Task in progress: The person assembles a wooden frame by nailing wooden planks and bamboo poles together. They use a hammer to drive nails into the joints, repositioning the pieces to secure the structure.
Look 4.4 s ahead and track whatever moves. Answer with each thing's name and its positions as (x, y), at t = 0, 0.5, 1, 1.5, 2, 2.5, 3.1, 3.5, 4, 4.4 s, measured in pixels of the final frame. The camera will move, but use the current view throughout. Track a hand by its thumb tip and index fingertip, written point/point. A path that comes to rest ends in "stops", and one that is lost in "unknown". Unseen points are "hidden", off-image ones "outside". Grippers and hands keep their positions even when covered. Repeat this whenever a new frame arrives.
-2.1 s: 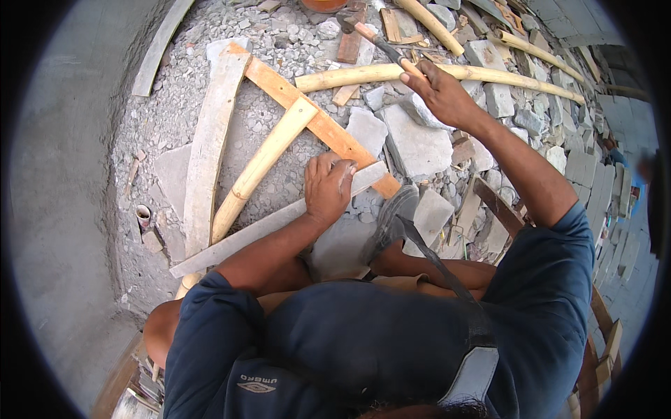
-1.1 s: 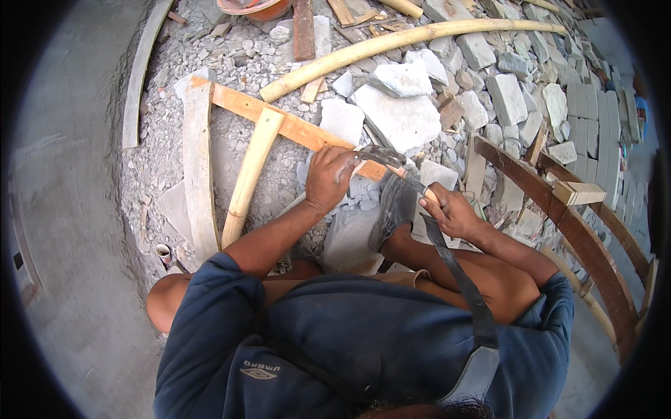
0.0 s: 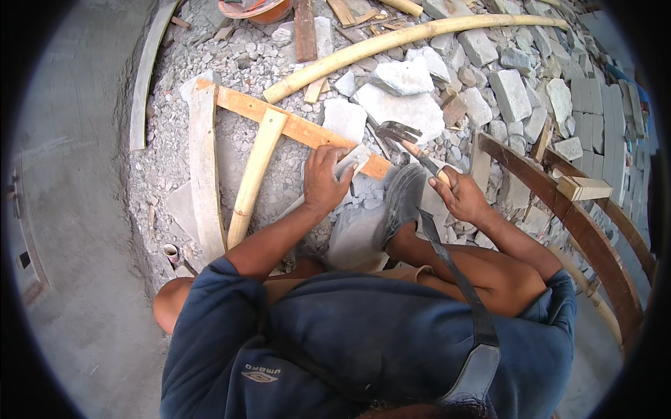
claw hammer: (417, 153) (422, 159) (423, 167) (414, 167) (409, 169) (414, 165) (417, 170) (419, 172) stops
narrow grey wooden plank: (291, 207) (284, 215) (286, 218) (282, 221) (280, 219) (276, 215) stops
left hand: (351, 163)/(343, 153) (347, 173)/(329, 175) (352, 176)/(334, 178) (347, 172)/(332, 177) (344, 168)/(329, 173) (347, 167)/(330, 172) (351, 171)/(334, 176) stops
right hand: (432, 183)/(443, 186) (438, 189)/(447, 194) (437, 194)/(447, 197) (429, 192)/(441, 191) (429, 195)/(441, 194) (432, 190)/(442, 190) (434, 196)/(445, 195) (436, 198)/(447, 199) (434, 198)/(445, 197) (432, 204)/(441, 208)

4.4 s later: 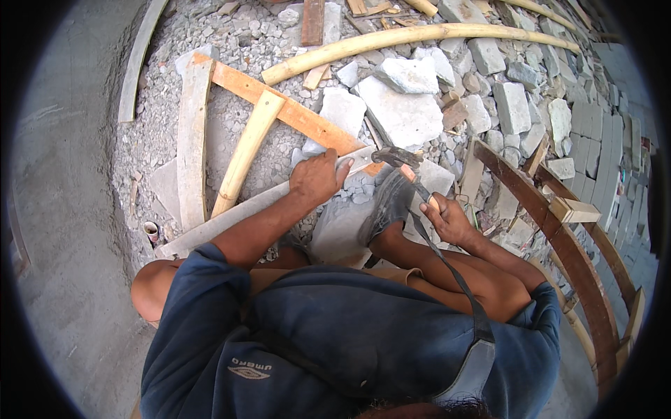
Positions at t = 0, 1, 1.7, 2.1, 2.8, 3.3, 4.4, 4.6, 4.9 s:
claw hammer: (410, 175) (413, 162) (435, 171) (425, 187) (455, 132) (456, 178) (526, 200) (410, 128) (393, 161)
narrow grey wooden plank: (264, 200) (264, 198) (260, 198) (258, 198) (257, 199) (257, 199) (254, 200) stops
left hand: (348, 163)/(329, 164) (345, 161)/(325, 161) (337, 154)/(321, 160) (338, 153)/(324, 161) (336, 151)/(325, 160) stops
right hand: (423, 206)/(431, 211) (421, 196)/(427, 210) (422, 192)/(428, 189) (420, 192)/(431, 188) (435, 181)/(442, 184) (426, 187)/(435, 190) (436, 173)/(444, 181) (426, 165)/(439, 175) (422, 175)/(430, 182)

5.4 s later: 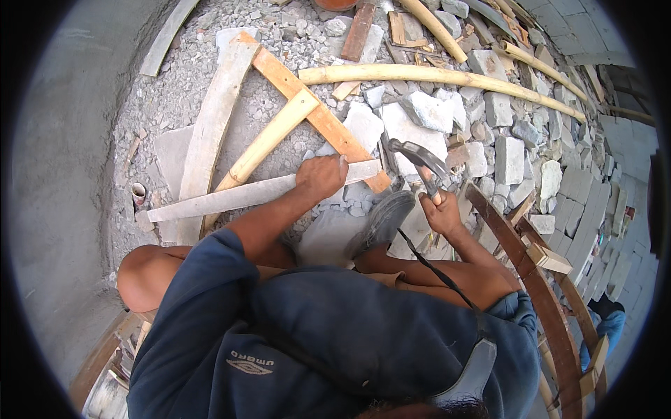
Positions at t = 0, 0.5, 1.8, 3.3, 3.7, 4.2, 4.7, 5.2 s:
claw hammer: (425, 173) (382, 124) (380, 132) stops
narrow grey wooden plank: (262, 192) (261, 198) (256, 217) (253, 211) (258, 210) (251, 210) (246, 201) (246, 204)
small metal nail: hidden hidden hidden hidden hidden hidden (331, 60) (187, 135)
left hand: (344, 163)/(334, 171) (368, 183)/(338, 171) (358, 186)/(343, 190) (377, 177)/(349, 186) (374, 179)/(348, 184) (371, 181)/(344, 183) (370, 162)/(337, 158) (190, 153)/(195, 162)
right hand: (421, 200)/(424, 203) (413, 151)/(422, 146) outside outside outside outside (330, 53)/(333, 54) (234, 148)/(229, 127)

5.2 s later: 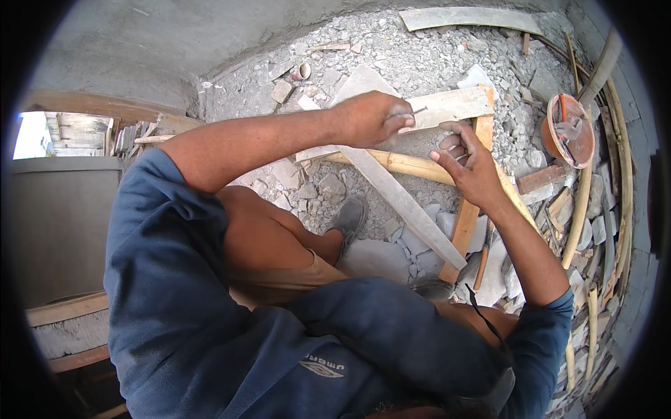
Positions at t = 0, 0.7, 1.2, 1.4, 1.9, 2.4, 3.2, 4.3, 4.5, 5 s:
claw hammer: (485, 251) (485, 251) (485, 251) (485, 251) (485, 251) (485, 251) (485, 251) (517, 243) (541, 220) (335, 150)
narrow grey wooden plank: (393, 192) (363, 159) (373, 170) (375, 175) (363, 197) (364, 193) (363, 192) (365, 188) (366, 188) (339, 167)
small metal nail: (418, 111) (285, 110) (305, 101) hidden hidden hidden (290, 145) (299, 146) (300, 147) (306, 146)
left hand: (409, 124)/(399, 129) (294, 102)/(296, 106) (312, 98)/(312, 99) (308, 100)/(308, 102) (282, 130)/(285, 131) (281, 120)/(287, 122) (299, 143)/(299, 135) (306, 142)/(305, 140) stops
right hand: (433, 159)/(441, 141) (396, 211)/(407, 185) (404, 191)/(418, 169) (413, 179)/(424, 156) (415, 180)/(426, 158) (416, 179)/(427, 158) (478, 218)/(485, 203) (509, 274)/(513, 279) (530, 270)/(531, 270) (348, 185)/(359, 178)

